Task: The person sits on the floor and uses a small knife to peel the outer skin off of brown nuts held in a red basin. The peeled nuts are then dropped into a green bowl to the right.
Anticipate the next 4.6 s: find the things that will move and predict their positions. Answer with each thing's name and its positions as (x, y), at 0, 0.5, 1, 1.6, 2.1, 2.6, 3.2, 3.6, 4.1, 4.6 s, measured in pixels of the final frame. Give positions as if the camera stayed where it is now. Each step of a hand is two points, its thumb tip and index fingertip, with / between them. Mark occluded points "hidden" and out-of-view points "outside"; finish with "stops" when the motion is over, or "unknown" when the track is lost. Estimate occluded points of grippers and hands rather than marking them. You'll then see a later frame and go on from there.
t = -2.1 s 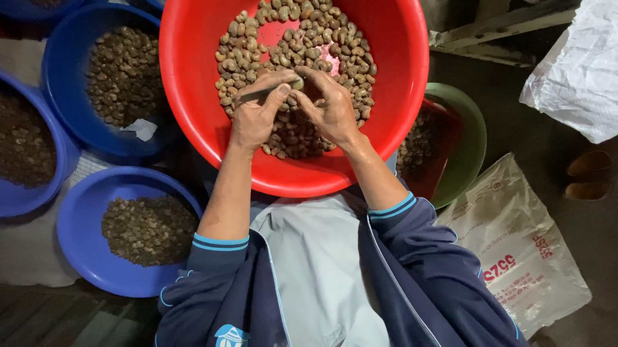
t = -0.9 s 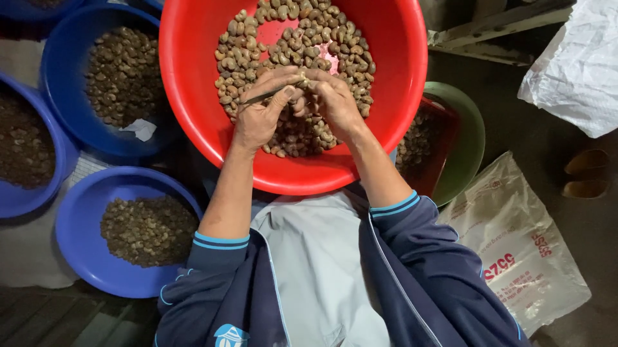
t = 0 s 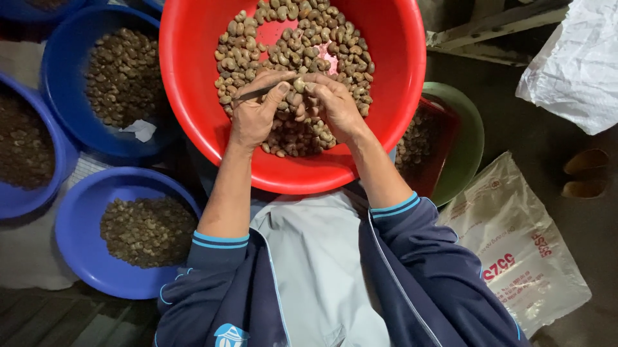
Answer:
small knife: (261, 92) (249, 87) (245, 88) (248, 101) (238, 69) (242, 82) (254, 80) (245, 81) stops
green bowl: (433, 146) (433, 146) (433, 146) (462, 165) (434, 148) stops
brown nut: (299, 85) (365, 72) hidden hidden hidden hidden hidden hidden hidden hidden
left hand: (285, 84)/(294, 75) (273, 81)/(274, 69) (268, 80)/(268, 66) (275, 92)/(275, 77) (265, 65)/(266, 51) (259, 74)/(264, 65) (266, 78)/(270, 64) (273, 77)/(277, 64) (274, 79)/(280, 66) (273, 80)/(278, 70)
right hand: (311, 85)/(300, 80) (374, 75)/(363, 65) (453, 122)/(445, 122) (471, 106)/(473, 92) (412, 103)/(409, 87) (307, 81)/(310, 59) (309, 90)/(305, 79) (289, 78)/(287, 70) (279, 84)/(280, 57) (283, 84)/(282, 54)

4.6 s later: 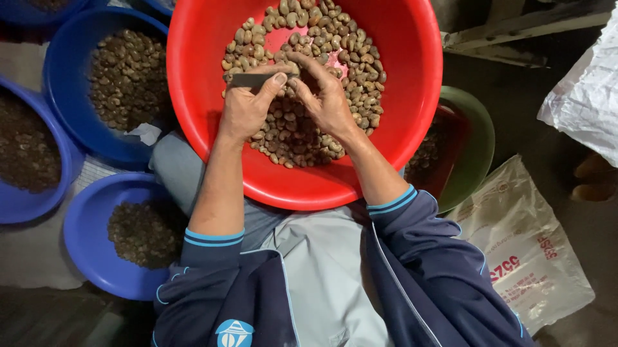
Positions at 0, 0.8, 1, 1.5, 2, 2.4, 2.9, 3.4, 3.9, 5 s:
right hand: (291, 83)/(291, 53) (292, 85)/(290, 54) (293, 85)/(293, 57) (293, 87)/(294, 58) (292, 86)/(294, 53) (290, 84)/(293, 59) (293, 81)/(292, 60) (295, 87)/(296, 59) (295, 83)/(301, 62) (297, 86)/(299, 71)

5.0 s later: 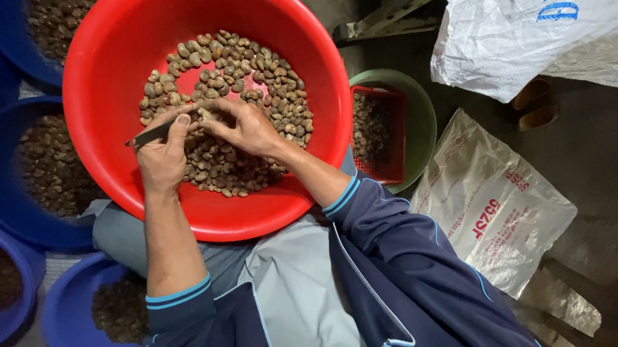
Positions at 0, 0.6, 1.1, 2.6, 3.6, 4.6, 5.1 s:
small knife: (157, 133) (155, 134) (140, 134) (167, 131) (158, 138) (159, 141) (163, 140)
left hand: (184, 116)/(190, 112) (186, 116)/(191, 111) (163, 119)/(161, 105) (185, 124)/(191, 112) (184, 127)/(189, 116) (188, 129)/(189, 117) (195, 130)/(195, 119)
right hand: (206, 124)/(204, 109) (222, 108)/(216, 108) (385, 101)/(386, 96) (197, 123)/(199, 107) (199, 129)/(193, 105) stops

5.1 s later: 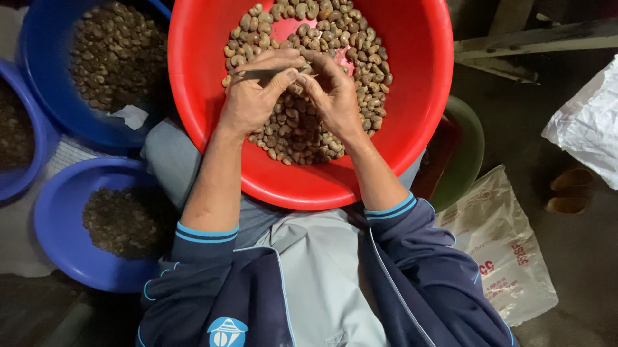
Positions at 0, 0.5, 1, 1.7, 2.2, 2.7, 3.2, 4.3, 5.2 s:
small knife: (262, 73) (260, 71) (260, 71) (262, 74) (258, 73) (257, 72) (257, 72) (248, 63) (218, 56)
left hand: (296, 77)/(302, 65) (293, 71)/(299, 61) (290, 71)/(296, 55) (295, 76)/(302, 63) (294, 72)/(301, 57) (292, 68)/(297, 55) (294, 70)/(298, 56) (267, 55)/(272, 45) (245, 40)/(245, 26)
right hand: (298, 77)/(302, 53) (302, 75)/(299, 58) (306, 72)/(296, 63) (310, 75)/(299, 63) (310, 74)/(303, 59) (306, 76)/(306, 63) (313, 72)/(309, 62) (473, 121)/(477, 112) (275, 72)/(273, 57)

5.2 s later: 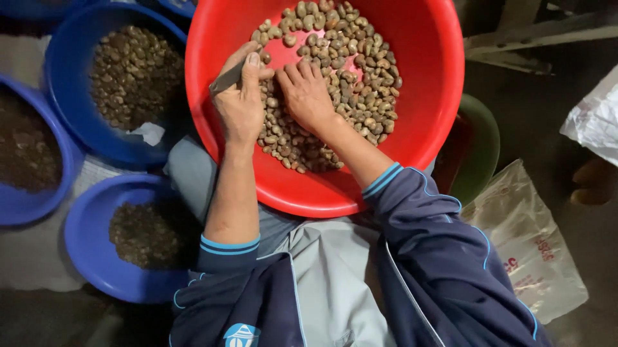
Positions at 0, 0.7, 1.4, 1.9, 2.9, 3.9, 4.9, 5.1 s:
small knife: (230, 77) (271, 92) (266, 90) (265, 91) (263, 89) (274, 96) (262, 93) (265, 94)
left hand: (255, 61)/(255, 47) (302, 83)/(310, 75) (298, 81)/(305, 72) (298, 84)/(304, 75) (292, 79)/(301, 72) (302, 90)/(309, 81) (300, 85)/(305, 76) (305, 85)/(308, 77)
right hand: (284, 86)/(282, 71) (317, 81)/(316, 66) (313, 80)/(313, 62) (299, 91)/(309, 70) (303, 90)/(310, 75) (299, 88)/(306, 67) (309, 87)/(307, 64) (311, 87)/(308, 64)

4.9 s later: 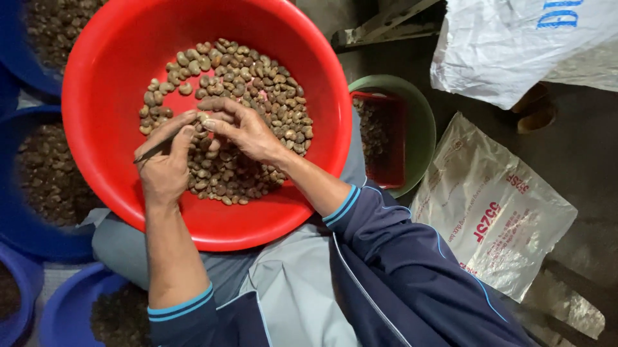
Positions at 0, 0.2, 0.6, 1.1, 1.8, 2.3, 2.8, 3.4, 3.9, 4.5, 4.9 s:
small knife: (159, 147) (160, 148) (150, 149) (155, 140) (128, 148) (136, 147) (157, 145) (168, 145) (163, 147) (163, 148) (168, 147)
brown nut: (202, 118) (203, 115) (207, 113) (397, 83) hidden hidden hidden hidden hidden hidden hidden
brown nut: hidden hidden hidden hidden hidden hidden (198, 115) (204, 127) stops
left hand: (194, 126)/(196, 117) (196, 125)/(197, 117) (176, 125)/(180, 117) (174, 125)/(175, 112) (148, 124)/(141, 111) (153, 126)/(151, 115) (180, 128)/(180, 115) (196, 133)/(200, 121) (191, 133)/(193, 120) (192, 133)/(195, 122) (197, 134)/(198, 123)
right hand: (209, 123)/(200, 104) (211, 122)/(201, 103) (211, 121)/(202, 97) (396, 87)/(397, 76) (233, 138)/(218, 126) (213, 141)/(204, 132) (205, 117)/(199, 110) (209, 129)/(202, 107) (207, 135)/(201, 107) (205, 136)/(201, 110) (202, 136)/(203, 111)

